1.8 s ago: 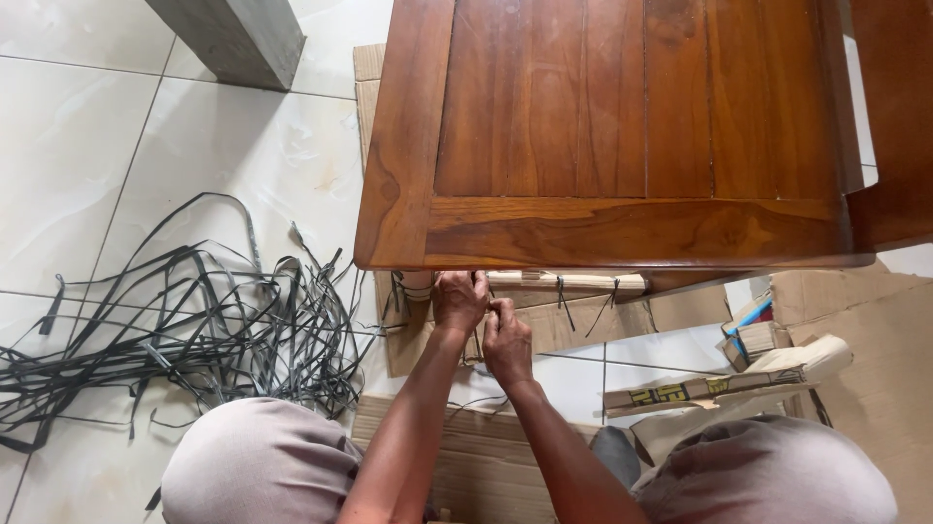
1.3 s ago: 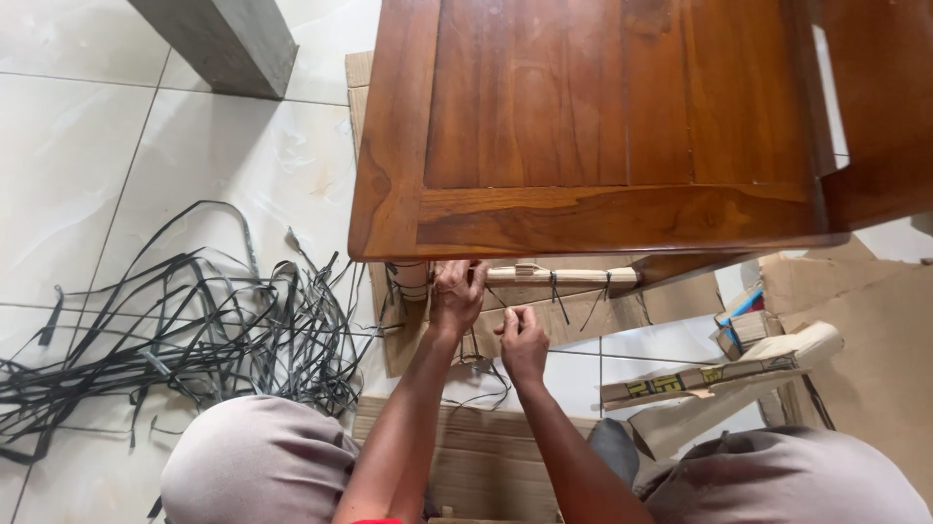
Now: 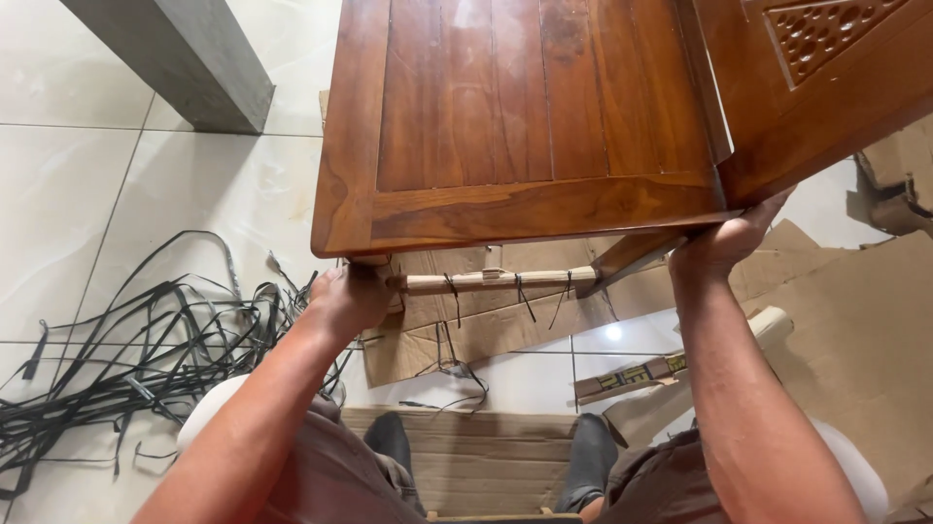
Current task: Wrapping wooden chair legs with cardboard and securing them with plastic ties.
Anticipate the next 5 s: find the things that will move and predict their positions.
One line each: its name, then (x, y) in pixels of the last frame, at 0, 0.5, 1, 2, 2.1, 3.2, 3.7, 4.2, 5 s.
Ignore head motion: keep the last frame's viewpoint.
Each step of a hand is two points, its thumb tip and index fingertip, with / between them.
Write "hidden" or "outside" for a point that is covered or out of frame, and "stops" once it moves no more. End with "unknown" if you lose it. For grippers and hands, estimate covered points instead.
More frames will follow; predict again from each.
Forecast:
varnished wooden chair: (554, 116) (538, 101) (531, 82) (544, 96) (546, 96) (502, 106) (487, 104) (499, 102) (499, 102)
folded cardboard strip with yellow print: (634, 377) (634, 377) (634, 377) (634, 377) (634, 377) (634, 377) (670, 354) (656, 357) (720, 397)
flat cardboard mat: (503, 306) (487, 294) (467, 258) (485, 276) stops
left hand: (391, 288)/(366, 300) (366, 237)/(354, 258) (349, 218)/(336, 206) (353, 388)/(314, 366) (342, 383)/(300, 372) (546, 288)/(550, 244) (535, 299)/(529, 274) (505, 324)/(499, 322) (519, 339)/(518, 341)
right hand: (780, 195)/(737, 165) (756, 182)/(720, 153) (729, 185)/(699, 155) (697, 171)/(676, 144) (700, 169)/(678, 143) (601, 246)/(576, 228) (620, 342)/(624, 342) (630, 365)/(634, 367) (685, 402)/(717, 419)

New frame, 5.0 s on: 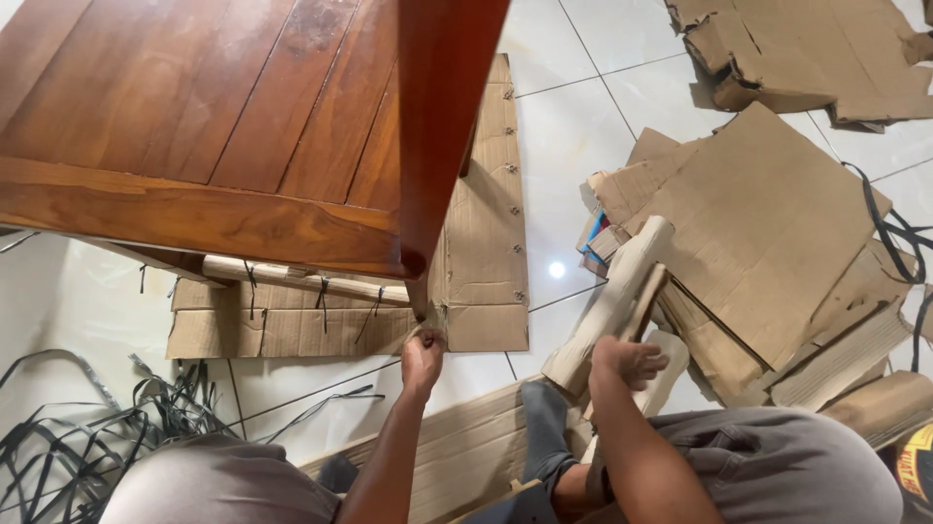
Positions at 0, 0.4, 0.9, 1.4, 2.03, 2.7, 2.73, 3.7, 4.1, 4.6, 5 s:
plain curled cardboard piece: (609, 303) (606, 307) (499, 262) (440, 326) (385, 316) (376, 307) (376, 307) (406, 304) (400, 299) stops
left hand: (441, 339)/(444, 339) (440, 340)/(442, 339) (496, 327)/(477, 288) (436, 326)/(443, 314) (416, 320)/(403, 305) (455, 288)/(388, 257) (456, 286)/(393, 254) (458, 297)/(446, 273) (456, 289)/(440, 262) (457, 304)/(413, 251) (445, 297)/(404, 248)
right hand: (619, 339)/(651, 345) (567, 346)/(606, 353) (493, 336)/(503, 308) (449, 349)/(469, 305) (420, 323)/(437, 282) (414, 316)/(422, 276) (416, 314)/(423, 277) (405, 311)/(429, 271) (405, 309)/(422, 270) (409, 315)/(417, 279) (411, 318)/(421, 273)

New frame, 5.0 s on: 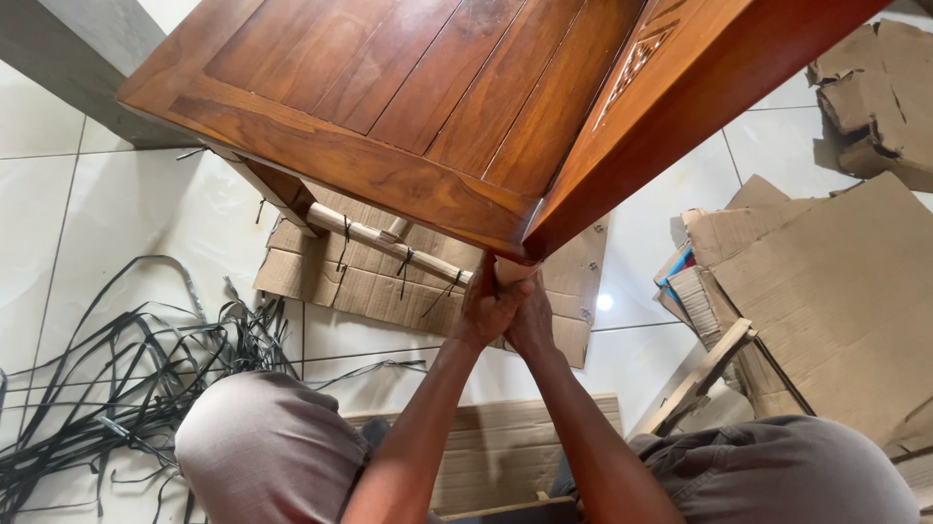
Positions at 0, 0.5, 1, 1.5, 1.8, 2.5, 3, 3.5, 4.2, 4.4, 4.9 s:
plain curled cardboard piece: (512, 274) (509, 278) (489, 289) (489, 289) (489, 289) (489, 289) (505, 276) (510, 261) (505, 261) (501, 265) (492, 270)
black plastic tie: (373, 367) (373, 367) (373, 367) (373, 372) (382, 357) (426, 338) (497, 308) (530, 261) (508, 269) (507, 273) (492, 268)
left hand: (545, 283)/(512, 231) (533, 293)/(493, 242) (399, 314)/(390, 304) (351, 402)/(351, 383) (354, 383)/(360, 381) (427, 319)/(425, 315) (503, 294)/(460, 249) (528, 260)/(490, 225) (478, 241)/(499, 218) (498, 291)/(489, 239) (468, 252)/(478, 246)
right hand: (493, 299)/(512, 259) (488, 308)/(521, 267) (475, 378)/(491, 377) (442, 401)/(456, 391) (442, 395)/(453, 387) (426, 325)/(422, 327) (520, 315)/(522, 323) (564, 250)/(563, 248) (489, 271)/(511, 241) (499, 276)/(515, 252) (492, 273)/(514, 261)

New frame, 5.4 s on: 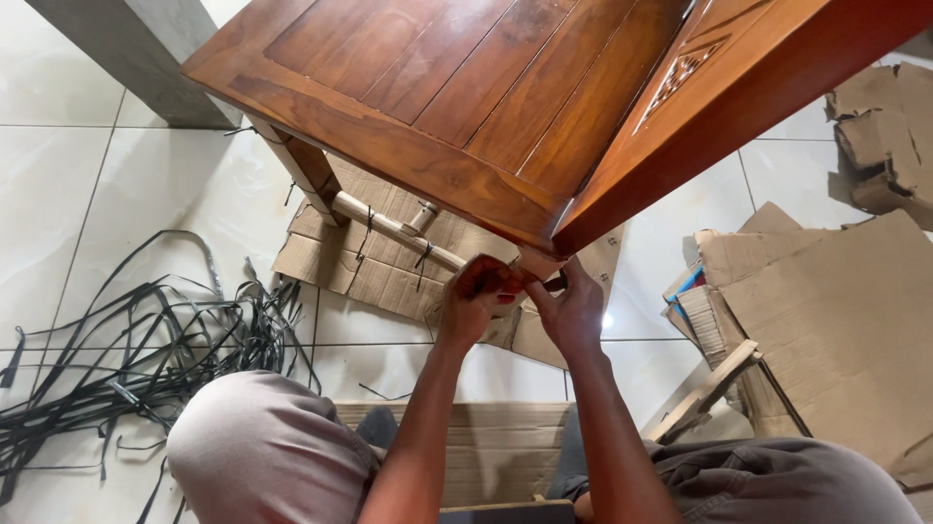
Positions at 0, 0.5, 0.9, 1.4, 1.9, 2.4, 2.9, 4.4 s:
left hand: (510, 283)/(511, 279) (517, 291)/(519, 284) (527, 292)/(520, 293) (532, 298)/(522, 301) (533, 311)/(527, 306) (536, 310)/(530, 294) (534, 290)/(533, 289) (543, 302)/(536, 308)
right hand: (529, 281)/(544, 262) (538, 288)/(550, 257) (539, 299)/(539, 291) (506, 322)/(501, 323) (525, 292)/(535, 292) (529, 286)/(538, 293) (554, 298)/(546, 297) (556, 301)/(550, 299)

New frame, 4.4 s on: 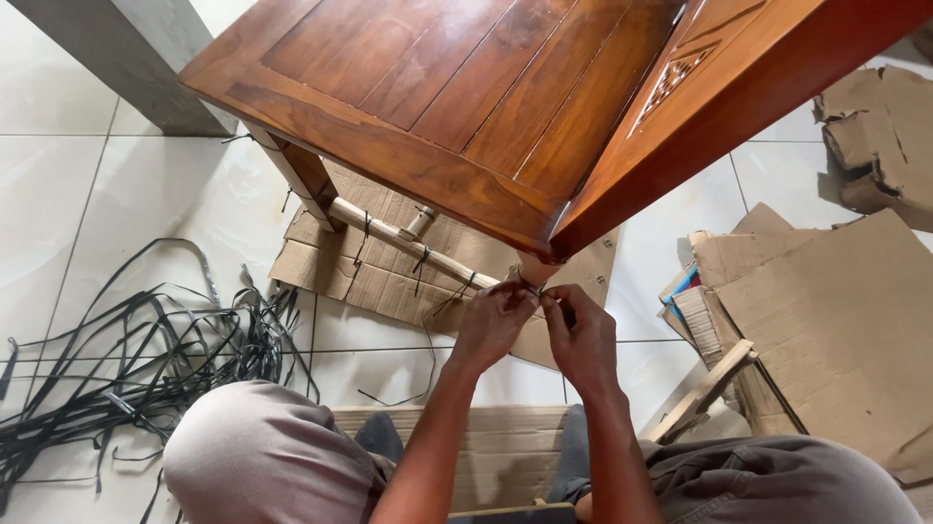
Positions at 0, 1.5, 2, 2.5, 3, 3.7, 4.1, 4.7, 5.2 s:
black plastic tie: (532, 290) (526, 283) (535, 286) (541, 281) (532, 278) (525, 278) (520, 278) (546, 274) (545, 276)
left hand: (537, 303)/(530, 310) (528, 303)/(529, 293) (521, 292)/(515, 297) (516, 282)/(521, 288) (513, 271)/(519, 280) (540, 280)/(506, 266) (531, 286)/(489, 280) (540, 274)/(540, 272) (541, 271)/(546, 274)
right hand: (550, 302)/(544, 301) (531, 299)/(529, 300) (556, 289)/(556, 297) (574, 279)/(569, 292) (574, 246)/(584, 264) (564, 253)/(579, 271) (567, 253)/(578, 270) (612, 283)/(597, 286) (551, 281)/(558, 279)

